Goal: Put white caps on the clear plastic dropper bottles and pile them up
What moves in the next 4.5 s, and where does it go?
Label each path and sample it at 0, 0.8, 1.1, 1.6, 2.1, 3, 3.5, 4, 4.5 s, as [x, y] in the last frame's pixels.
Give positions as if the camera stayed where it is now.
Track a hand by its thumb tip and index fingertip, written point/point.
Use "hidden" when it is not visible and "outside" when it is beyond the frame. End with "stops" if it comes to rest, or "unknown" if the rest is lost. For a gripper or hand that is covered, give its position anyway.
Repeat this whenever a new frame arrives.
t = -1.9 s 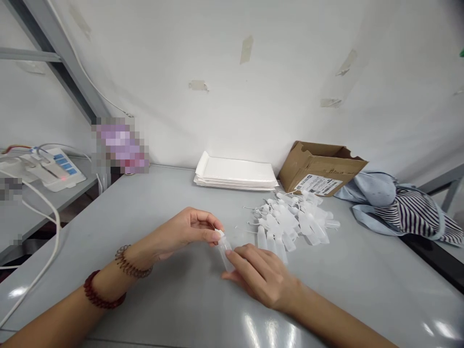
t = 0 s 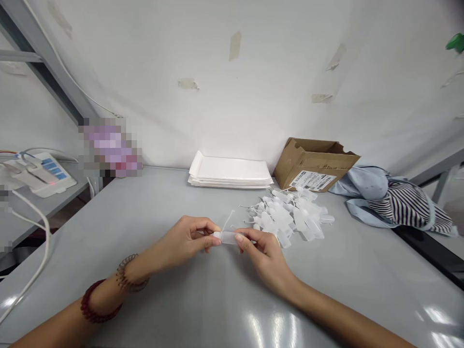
clear dropper bottle with white cap: [228, 238] [231, 237] [230, 235] [231, 239] [229, 243] [311, 209] [316, 204] hidden hidden
left hand: [223, 239]/[222, 242] [223, 233]/[215, 252] [222, 237]/[219, 240] [221, 233]/[217, 247] [221, 237]/[207, 257] [228, 235]/[228, 248] [231, 230]/[227, 247] [181, 288]/[189, 288] [242, 241]/[226, 256]
right hand: [237, 235]/[235, 250] [242, 240]/[233, 239] [240, 237]/[235, 241] [242, 243]/[234, 243] [241, 251]/[235, 246] [302, 207]/[311, 205] unknown

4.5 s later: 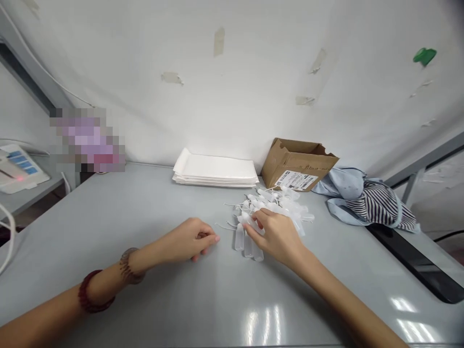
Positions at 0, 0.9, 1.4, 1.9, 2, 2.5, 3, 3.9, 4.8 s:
clear dropper bottle with white cap: [254, 223] [250, 233] [242, 241] [242, 242] [242, 242] [242, 249] [241, 250] [240, 249] [234, 250]
left hand: [221, 240]/[205, 255] [217, 229]/[215, 247] [217, 235]/[223, 249] [217, 237]/[223, 250] [218, 236]/[222, 251] [220, 243]/[218, 260] [219, 247]/[222, 260] [218, 249]/[227, 245] [217, 243]/[217, 253]
right hand: [247, 223]/[256, 228] [247, 238]/[246, 229] [249, 247]/[239, 237] [247, 249]/[238, 239] [247, 249]/[237, 239] [249, 250]/[238, 253] [247, 249]/[237, 252] [246, 246]/[237, 251] [239, 248]/[230, 250]

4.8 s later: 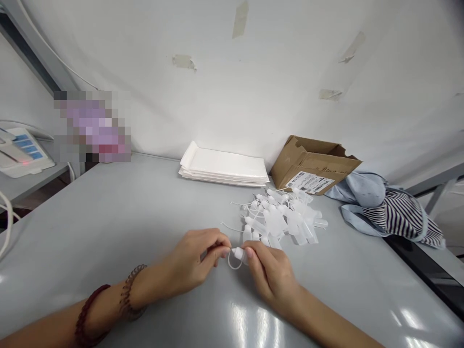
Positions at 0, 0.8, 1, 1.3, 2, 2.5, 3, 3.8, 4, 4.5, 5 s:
clear dropper bottle with white cap: [245, 255] [213, 204] stops
clear dropper bottle with white cap: hidden [258, 225] [262, 223] [262, 236] [252, 239] [247, 241] stops
left hand: [226, 245]/[226, 256] [203, 210]/[202, 214] [212, 218]/[212, 220] [223, 227]/[228, 218] [225, 237]/[223, 244] [225, 232]/[228, 237] [225, 233]/[227, 239] [225, 234]/[226, 239] [225, 235]/[226, 240] [225, 236]/[226, 243] [223, 238]/[227, 246]
right hand: [250, 253]/[240, 253] [266, 228]/[254, 223] [268, 226]/[259, 218] [265, 234]/[257, 226] [258, 233]/[247, 232] [254, 237]/[244, 237] [254, 239]/[245, 239] [255, 239]/[244, 240] [253, 240]/[244, 239] [252, 240]/[244, 240] [253, 244]/[242, 242]

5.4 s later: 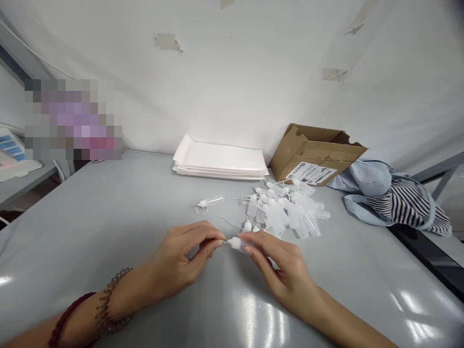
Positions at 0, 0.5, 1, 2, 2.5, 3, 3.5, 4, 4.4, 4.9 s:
clear dropper bottle with white cap: [244, 246] [248, 243] [245, 247] [242, 249] [236, 229] [212, 206] [208, 203] stops
clear dropper bottle with white cap: [247, 228] [247, 228] [247, 228] [247, 228] [247, 228] [245, 235] [245, 232] [255, 235] [258, 232] [249, 243]
left hand: [218, 240]/[226, 245] [221, 237]/[225, 240] [218, 244]/[226, 249] [222, 248]/[226, 248] [215, 231]/[217, 239] [199, 211]/[196, 221] [211, 223]/[212, 223] [223, 235]/[225, 242] [220, 233]/[222, 243] [222, 236]/[230, 244]
right hand: [251, 249]/[238, 239] [255, 244]/[243, 236] [255, 252]/[241, 242] [250, 253]/[239, 243] [248, 239]/[247, 221] [241, 240]/[240, 230] [251, 237]/[240, 229] [253, 234]/[253, 223] [256, 232]/[256, 222] [251, 252]/[241, 238]

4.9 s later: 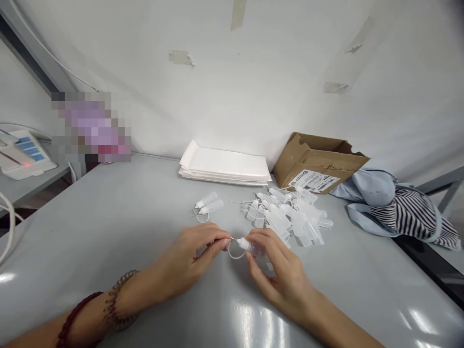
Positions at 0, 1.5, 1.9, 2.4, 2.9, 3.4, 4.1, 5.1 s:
clear dropper bottle with white cap: [252, 247] [248, 253] [246, 254] [248, 253] [248, 256] [250, 257] [252, 263] [251, 262]
left hand: [225, 240]/[233, 248] [226, 243]/[232, 257] [224, 247]/[231, 258] [225, 245]/[227, 254] [223, 252]/[230, 259] [225, 250]/[232, 256] [224, 260]/[234, 263] [224, 259]/[235, 263]
right hand: [253, 257]/[244, 242] [251, 262]/[238, 249] [250, 264]/[236, 252] [251, 263]/[239, 250] [250, 267]/[237, 254] [252, 266]/[239, 251] [251, 272]/[240, 262] [249, 271]/[233, 258]

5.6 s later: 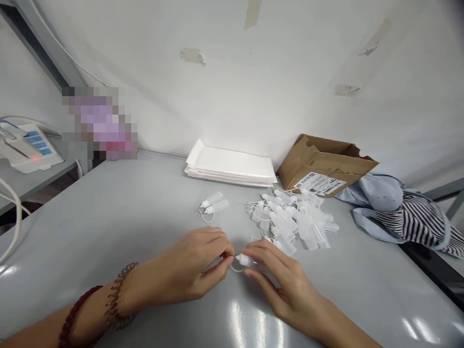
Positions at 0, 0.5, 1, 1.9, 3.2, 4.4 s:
clear dropper bottle with white cap: [252, 262] [255, 265] [236, 224] [227, 216] stops
clear dropper bottle with white cap: hidden hidden [271, 247] [264, 268] [276, 293] [268, 268]
left hand: [228, 257]/[230, 266] [231, 263]/[234, 275] [219, 231]/[216, 241] [239, 256]/[242, 237] [240, 255]/[244, 268] [225, 253]/[238, 260]
right hand: [254, 270]/[240, 256] [257, 270]/[241, 257] [261, 245]/[260, 234] [262, 268]/[279, 279] [265, 280]/[281, 302] [258, 261]/[270, 286]

